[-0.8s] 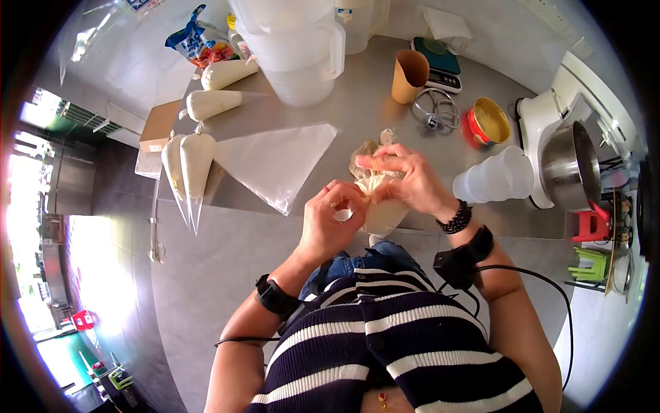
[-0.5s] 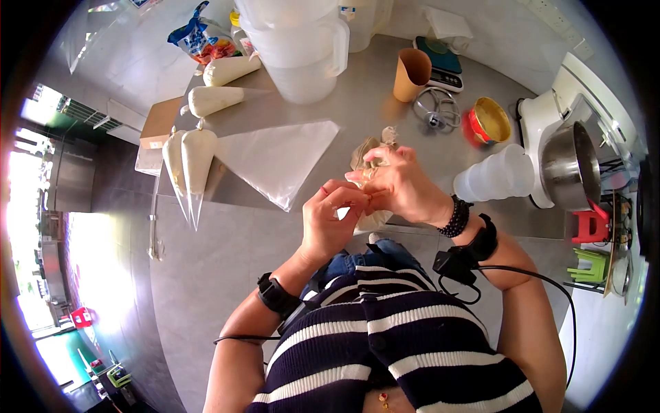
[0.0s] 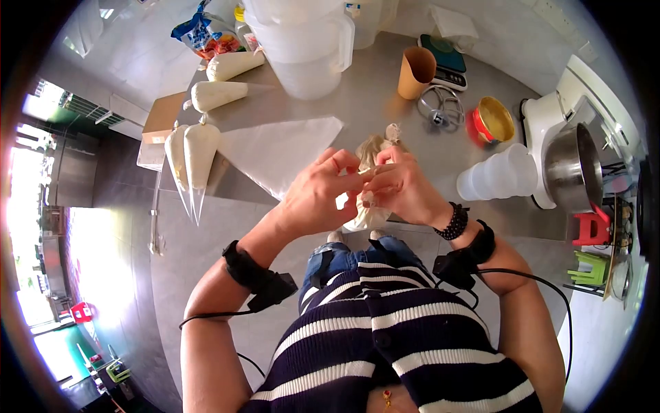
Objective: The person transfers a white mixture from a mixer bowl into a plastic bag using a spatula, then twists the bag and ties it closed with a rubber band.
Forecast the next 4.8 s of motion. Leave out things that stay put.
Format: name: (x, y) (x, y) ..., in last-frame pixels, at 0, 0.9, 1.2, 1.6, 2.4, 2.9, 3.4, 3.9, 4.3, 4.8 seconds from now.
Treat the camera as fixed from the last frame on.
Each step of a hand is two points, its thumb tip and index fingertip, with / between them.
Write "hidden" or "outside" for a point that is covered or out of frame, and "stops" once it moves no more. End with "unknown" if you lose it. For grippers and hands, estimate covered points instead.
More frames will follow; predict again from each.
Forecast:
piping bag filled with white cream: (366, 211) (363, 198) (366, 203) (370, 202) (343, 201) (366, 214) (376, 232) (387, 206) (375, 215) (372, 214)
left hand: (350, 200)/(362, 190) (353, 185)/(368, 175) (375, 196)/(376, 172) (368, 189)/(373, 181) (337, 194)/(344, 186) (363, 212)/(376, 201) (377, 225)/(389, 215) (370, 193)/(374, 186) (364, 198)/(366, 193) (358, 198)/(374, 191)
right hand: (369, 197)/(367, 192) (373, 177)/(372, 175) (367, 187)/(362, 184) (381, 177)/(376, 178) (400, 176)/(406, 164) (398, 193)/(379, 178) (404, 224)/(402, 222) (397, 172)/(382, 156) (369, 207)/(357, 179) (371, 205)/(367, 194)

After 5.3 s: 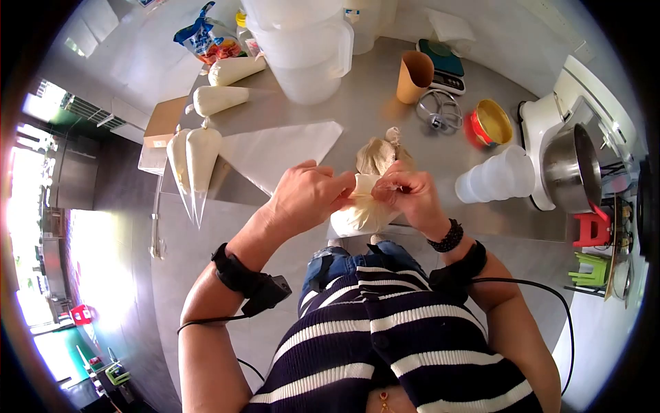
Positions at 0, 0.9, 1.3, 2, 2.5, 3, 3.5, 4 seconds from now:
piping bag filled with white cream: (363, 212) (372, 219) (374, 226) (372, 259) (368, 254) (229, 207) (208, 101) (214, 106)
left hand: (354, 203)/(346, 197) (378, 202)/(373, 191) (382, 207)/(377, 199) (387, 248)/(387, 237) (374, 240)/(373, 231) (197, 182)/(199, 178) (169, 113)/(167, 113) (252, 141)/(261, 133)
right hand: (376, 195)/(374, 193) (382, 190)/(378, 190) (391, 201)/(383, 198) (395, 247)/(389, 236) (392, 249)/(394, 242) (391, 181)/(396, 180) (418, 179)/(421, 177) (404, 184)/(404, 166)

